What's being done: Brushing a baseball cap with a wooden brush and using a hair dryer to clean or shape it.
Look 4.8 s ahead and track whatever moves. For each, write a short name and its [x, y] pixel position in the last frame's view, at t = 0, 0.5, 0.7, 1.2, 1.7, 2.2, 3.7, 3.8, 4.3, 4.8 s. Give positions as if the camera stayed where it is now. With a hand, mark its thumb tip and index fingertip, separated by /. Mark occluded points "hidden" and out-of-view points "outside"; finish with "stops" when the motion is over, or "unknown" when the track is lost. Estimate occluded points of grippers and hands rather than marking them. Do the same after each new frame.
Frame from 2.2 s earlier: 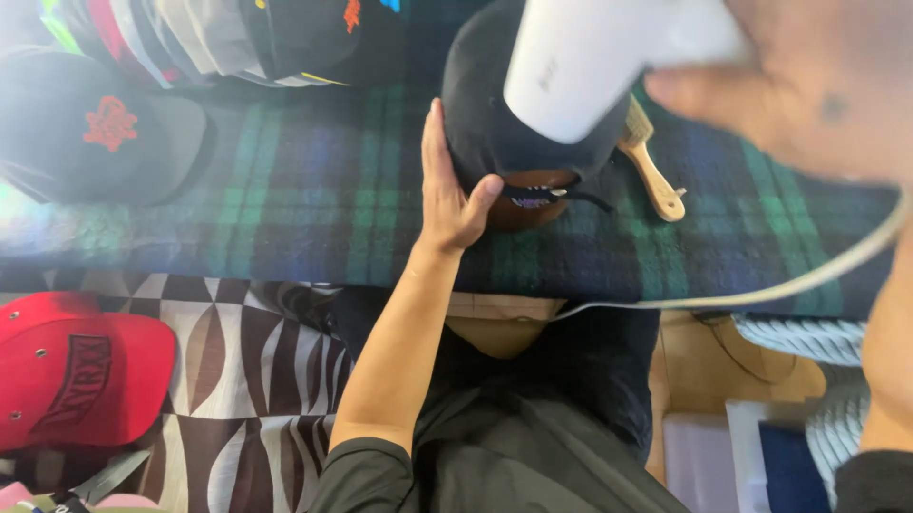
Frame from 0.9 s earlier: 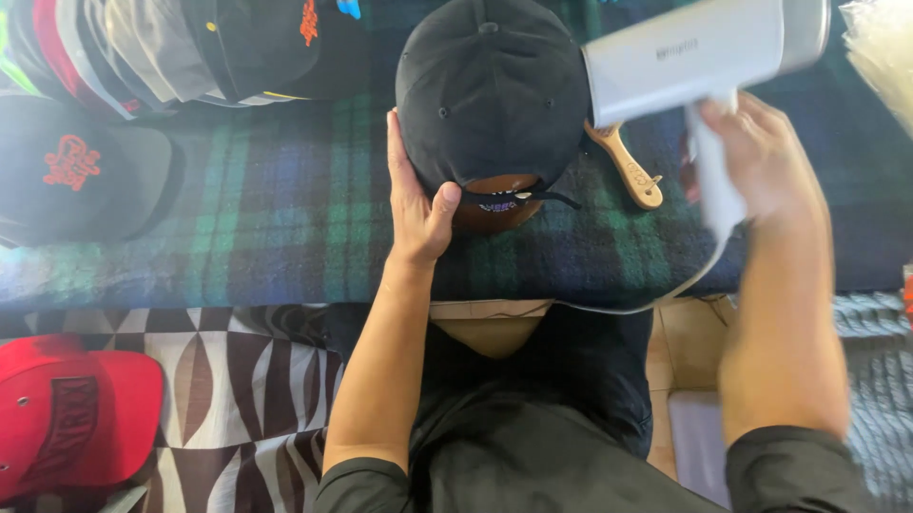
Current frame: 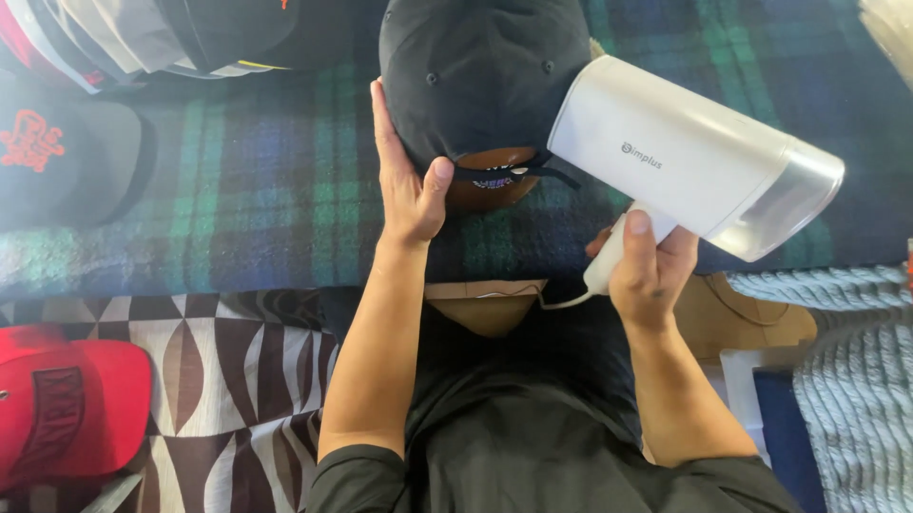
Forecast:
white handheld steamer (hair dryer): [682, 164] [711, 101] [689, 41] [649, 204] [684, 33] [651, 209] [624, 2] [610, 45] [639, 205] outside
right hand: [635, 216]/[644, 181] [676, 156]/[665, 157] [693, 77]/[667, 101] [614, 249]/[604, 248] [687, 83]/[669, 97] [626, 245]/[611, 254] [672, 65]/outside [652, 108]/[683, 22] [664, 287]/[705, 218] outside

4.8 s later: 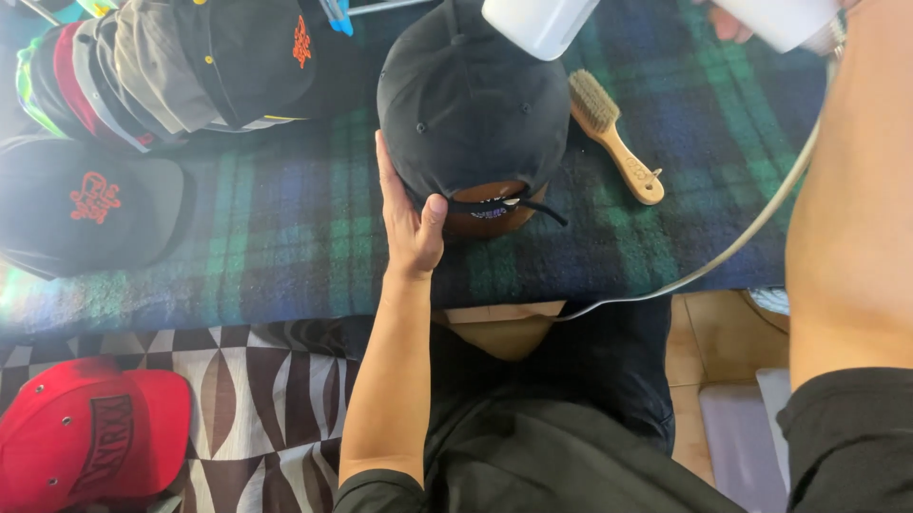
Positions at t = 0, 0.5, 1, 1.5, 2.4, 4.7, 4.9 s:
white handheld steamer (hair dryer): [556, 14] [658, 108] [657, 69] [599, 62] [502, 51] [552, 39] [567, 51]
left hand: [439, 199]/[374, 133] [426, 191]/[373, 129] [421, 191]/[370, 131] [421, 191]/[373, 132] [422, 193]/[374, 134] [398, 97]/[417, 82] [400, 111]/[418, 93]
right hand: outside/[709, 3] [659, 150]/[648, 176] [654, 144]/[655, 129] unknown

